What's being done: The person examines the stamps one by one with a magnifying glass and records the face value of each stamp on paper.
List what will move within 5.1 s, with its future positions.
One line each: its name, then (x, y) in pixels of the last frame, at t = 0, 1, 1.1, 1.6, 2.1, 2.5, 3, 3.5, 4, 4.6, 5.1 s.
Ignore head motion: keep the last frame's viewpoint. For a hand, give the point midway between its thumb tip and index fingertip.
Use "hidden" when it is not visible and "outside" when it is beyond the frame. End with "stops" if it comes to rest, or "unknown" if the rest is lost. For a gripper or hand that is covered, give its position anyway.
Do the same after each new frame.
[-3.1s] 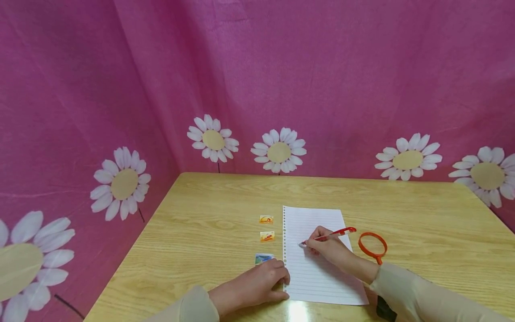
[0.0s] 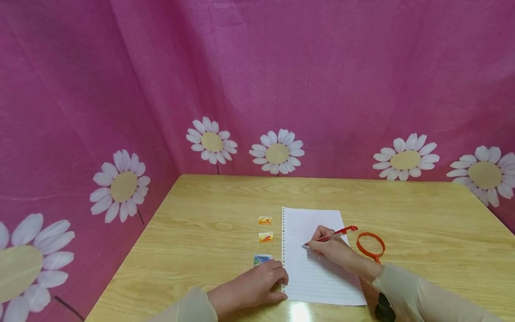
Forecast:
red pen: (331, 236) (331, 235) (331, 235) (331, 236) (332, 236) (334, 235) (335, 234) (343, 235) (353, 236) (371, 236) (387, 237)
right hand: (313, 241) (314, 241) (314, 241) (313, 241) (313, 240) (313, 238) (315, 238) (321, 237) (329, 237) (344, 234) (357, 233)

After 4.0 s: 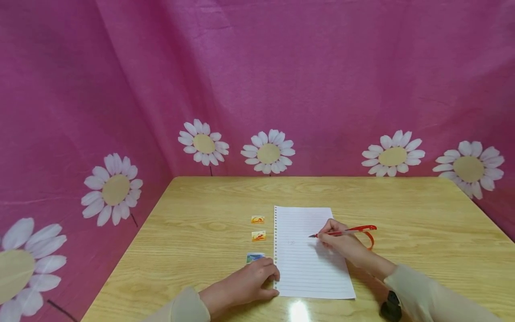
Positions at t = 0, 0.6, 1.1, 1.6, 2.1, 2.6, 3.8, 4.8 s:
red pen: (343, 232) (360, 231) (375, 231) (390, 233) (406, 237) (420, 238) (427, 239) (423, 252)
right hand: (319, 233) (333, 230) (346, 229) (358, 228) (369, 229) (382, 229) (388, 226) (402, 224)

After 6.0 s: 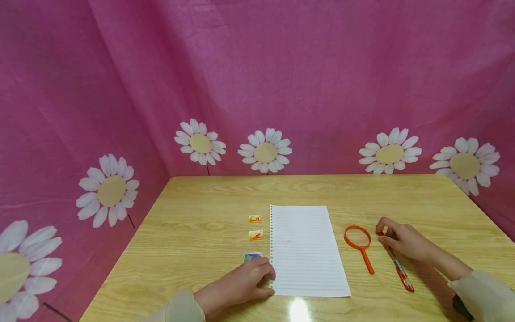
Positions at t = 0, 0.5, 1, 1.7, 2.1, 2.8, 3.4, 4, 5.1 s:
orange magnifying glass: (361, 249) (361, 249) (361, 249) (361, 249) (361, 249) (363, 247) (364, 242) (360, 236) (345, 233)
left hand: (276, 281) (271, 266) (256, 241) (252, 231) stops
right hand: (375, 232) (375, 232) (373, 235) (365, 255) (366, 259) (368, 258) (370, 251) (369, 245) (356, 239)

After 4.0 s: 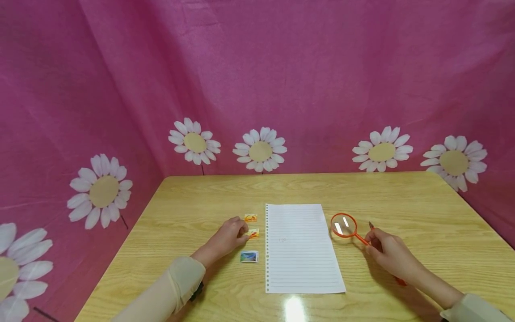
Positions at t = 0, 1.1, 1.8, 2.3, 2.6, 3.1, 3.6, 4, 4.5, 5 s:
orange magnifying glass: (354, 233) (339, 231) (326, 230) (316, 229) (310, 229) (299, 229) (292, 231) (285, 232) (277, 233) (274, 234)
right hand: (363, 242) (351, 236) (338, 234) (329, 233) (324, 231) (313, 230) (306, 231) (299, 231) (292, 232) (289, 233)

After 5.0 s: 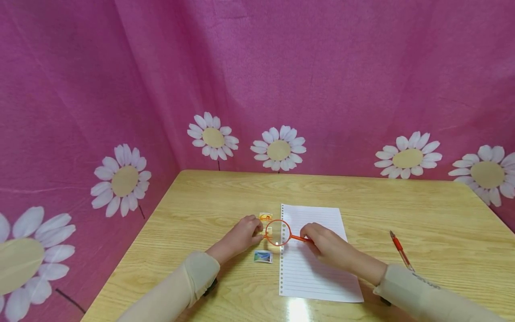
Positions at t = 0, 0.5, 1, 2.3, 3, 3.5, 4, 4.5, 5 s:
orange magnifying glass: (290, 236) (290, 236) (289, 236) (299, 237) (308, 236) (317, 235) (327, 236) (336, 236) (346, 238)
right hand: (306, 236) (305, 237) (304, 237) (315, 237) (324, 237) (333, 237) (342, 239) (351, 240) (360, 242)

